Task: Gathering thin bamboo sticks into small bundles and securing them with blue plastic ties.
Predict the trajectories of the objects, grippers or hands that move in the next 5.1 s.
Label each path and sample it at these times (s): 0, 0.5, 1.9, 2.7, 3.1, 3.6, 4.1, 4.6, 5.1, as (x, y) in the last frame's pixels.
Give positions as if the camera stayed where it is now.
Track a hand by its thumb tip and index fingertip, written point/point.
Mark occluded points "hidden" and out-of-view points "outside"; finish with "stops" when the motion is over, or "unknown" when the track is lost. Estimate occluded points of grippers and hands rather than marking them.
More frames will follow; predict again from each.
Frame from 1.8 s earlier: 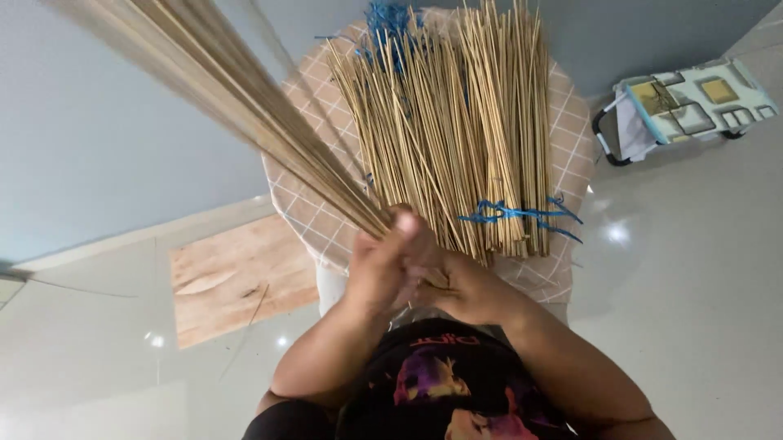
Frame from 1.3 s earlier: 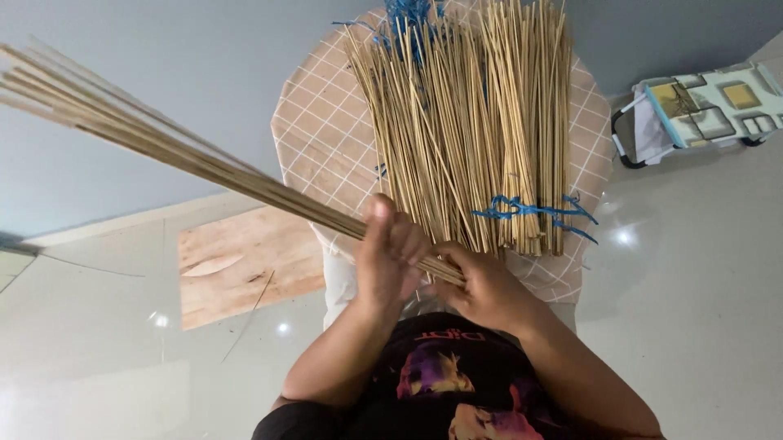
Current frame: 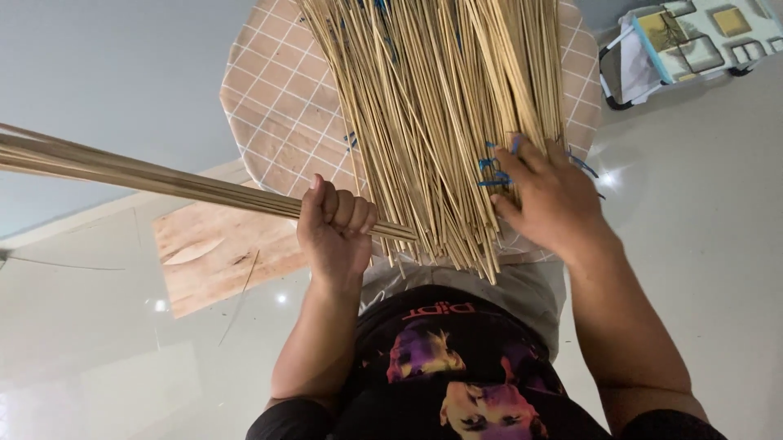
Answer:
bundle of thin bamboo sticks: (171, 183) (196, 229) (184, 178) (222, 202) (230, 187) (228, 185) (236, 179) (335, 196) (374, 205)
blue plastic tie: hidden hidden hidden hidden hidden hidden hidden (487, 152) (482, 200)
left hand: (308, 182)/(319, 223) (332, 212)/(359, 256) (341, 231)/(357, 268) (375, 165)/(362, 167) (323, 116)/(309, 128) (314, 114)/(297, 129) (319, 114)/(301, 124) (440, 170)/(435, 114) (467, 179)/(480, 134)
right hand: (501, 198)/(499, 150) (440, 264)/(432, 220) (422, 275)/(412, 298) (402, 149)/(419, 142) outside unknown

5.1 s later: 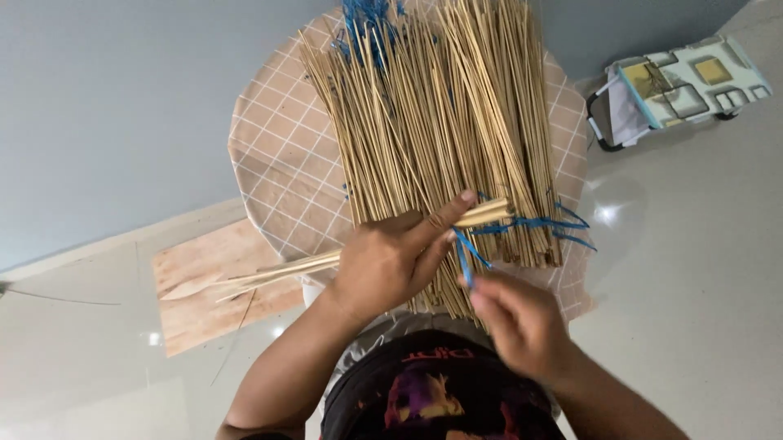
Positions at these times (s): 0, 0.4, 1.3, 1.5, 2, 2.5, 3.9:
bundle of thin bamboo sticks: (361, 253) (373, 285) (353, 299) (364, 309) (367, 301) (343, 191) (443, 190)
blue plastic tie: (467, 251) (493, 293) (485, 305) (472, 305) (449, 276) (471, 310) (469, 278)
left hand: (452, 230)/(465, 188) (474, 285)/(487, 252) (470, 289)/(486, 265) (454, 300)/(469, 273) (437, 267)/(449, 251) (462, 292)/(467, 278) (450, 284)/(452, 277)
right hand: (476, 301)/(462, 284) (510, 244)/(493, 242) (518, 272)/(511, 277) (493, 274)/(485, 270) (469, 284)/(471, 296) (463, 306)/(465, 316) (473, 277)/(481, 253)

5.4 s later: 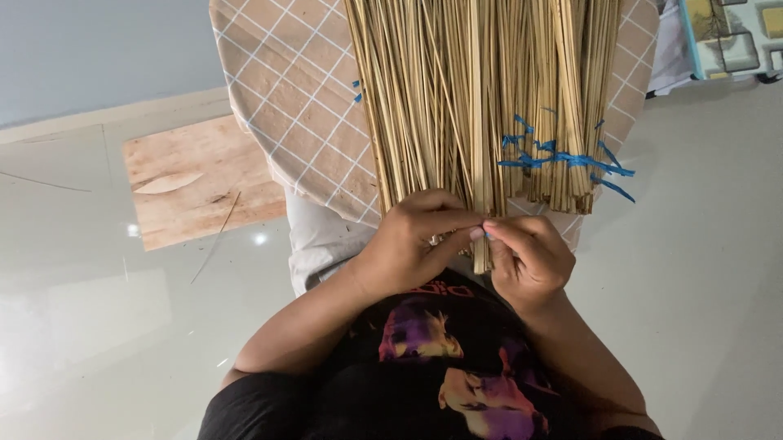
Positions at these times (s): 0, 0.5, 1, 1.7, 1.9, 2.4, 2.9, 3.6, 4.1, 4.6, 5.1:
bundle of thin bamboo sticks: (478, 122) (504, 122) (500, 122) (225, 2) (181, 34) (619, 24) (561, 48) (577, 46) stops
blue plastic tie: (482, 233) (497, 219) (485, 238) (331, 106) (367, 142) (589, 182) (567, 164) stops
bundle of thin bamboo sticks: hidden hidden hidden hidden hidden hidden hidden (303, 61) (399, 74) (421, 69) (413, 51)
left hand: (472, 229)/(487, 218) (455, 210)/(468, 214) (489, 192)/(487, 201) (322, 103)/(311, 94) (365, 138)/(357, 127) (420, 151)/(407, 125) (393, 136)/(366, 121) (313, 115)/(327, 112) (424, 170)/(438, 154) (390, 145)/(411, 141) (433, 184)/(450, 158)
right hand: (500, 221)/(488, 221) (536, 217)/(530, 218) (515, 257)/(510, 248) (516, 263)/(504, 247) (512, 254)/(504, 228) (590, 205)/(567, 203) (591, 173)/(591, 172) (649, 210)/(634, 201) (427, 246)/(434, 244) (470, 218)/(461, 216) (439, 230)/(440, 223)

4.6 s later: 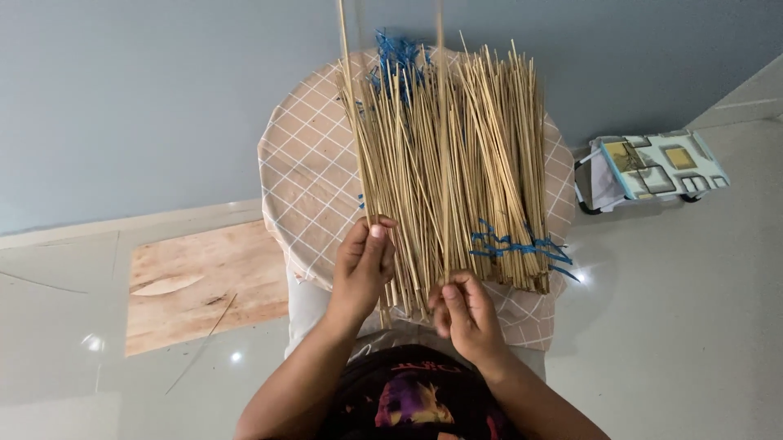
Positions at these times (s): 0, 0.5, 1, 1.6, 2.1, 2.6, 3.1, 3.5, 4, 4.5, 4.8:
bundle of thin bamboo sticks: (404, 177) (398, 166) (441, 172) (573, 219) (550, 172) (619, 243) (602, 209) (610, 189) (597, 188) (585, 175) (602, 205)
left hand: (381, 230)/(397, 228) (415, 260)/(428, 240) (380, 244)/(398, 221) (400, 237)/(398, 236) (373, 238)/(359, 218) (332, 218)/(339, 216) (414, 256)/(428, 253) (425, 266)/(442, 263) (443, 268)/(447, 240) (387, 237)/(363, 213) (360, 224)/(357, 230)
right hand: (447, 291)/(439, 290) (422, 304)/(422, 297) (446, 304)/(439, 286) (469, 269)/(458, 259) (455, 243)/(453, 267) (538, 246)/(516, 259) (487, 254)/(469, 259) (480, 256)/(464, 254) (490, 245)/(463, 252) (474, 232)/(467, 252) (499, 229)/(485, 248)

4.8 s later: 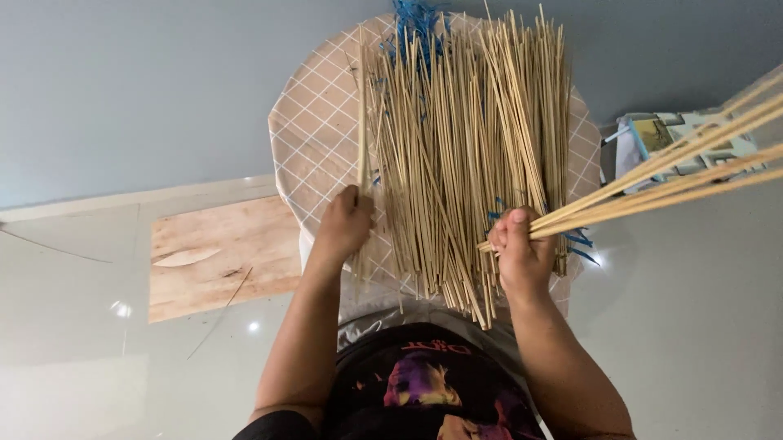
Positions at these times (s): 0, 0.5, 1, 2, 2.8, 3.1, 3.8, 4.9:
bundle of thin bamboo sticks: (636, 189) (653, 205) (647, 184) (611, 139) (583, 135) (579, 141) (624, 157) (619, 177)
left hand: (373, 203)/(371, 209) (377, 192)/(383, 204) (423, 215)/(431, 238) (442, 232)/(451, 258) (445, 238)/(453, 249) (436, 234)/(446, 262) (431, 234)/(453, 259) (378, 195)/(369, 188)
right hand: (520, 212)/(504, 232) (515, 221)/(500, 222) (516, 208)/(498, 204) (509, 215)/(483, 217) (478, 214)/(478, 203) (485, 213)/(460, 221) (494, 211)/(477, 215) (523, 192)/(522, 211)

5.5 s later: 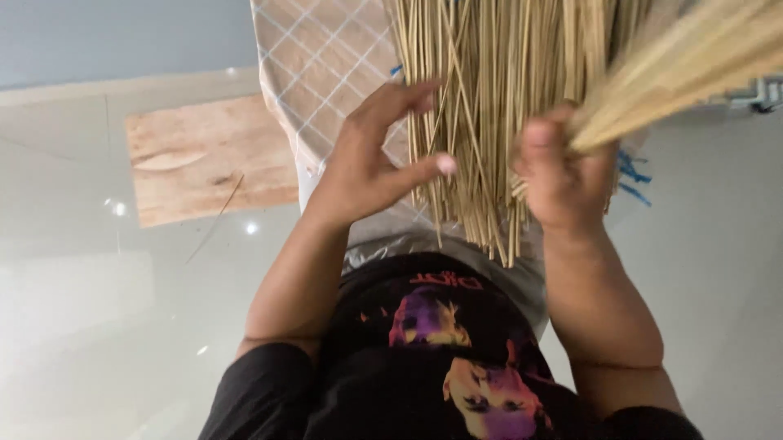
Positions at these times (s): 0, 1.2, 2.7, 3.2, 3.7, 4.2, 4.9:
bundle of thin bamboo sticks: (667, 79) (206, 6) (193, 86) (184, 94) (240, 228) (264, 243) (269, 223)
blue plastic tie: (396, 71) (396, 71) (396, 71) (396, 71) (396, 71) (403, 87) outside
left hand: (456, 164)/(433, 84) (327, 66)/(337, 114) (393, 166)/(383, 195) (381, 204)/(392, 219) (423, 207)/(409, 180) (339, 170)/(328, 184) (346, 158)/(336, 169)
right hand: (529, 130)/(532, 155) (509, 190)/(538, 138) (429, 226)/(431, 226) (432, 242)/(404, 236) (420, 199)/(434, 204) (421, 81)/(429, 94) outside

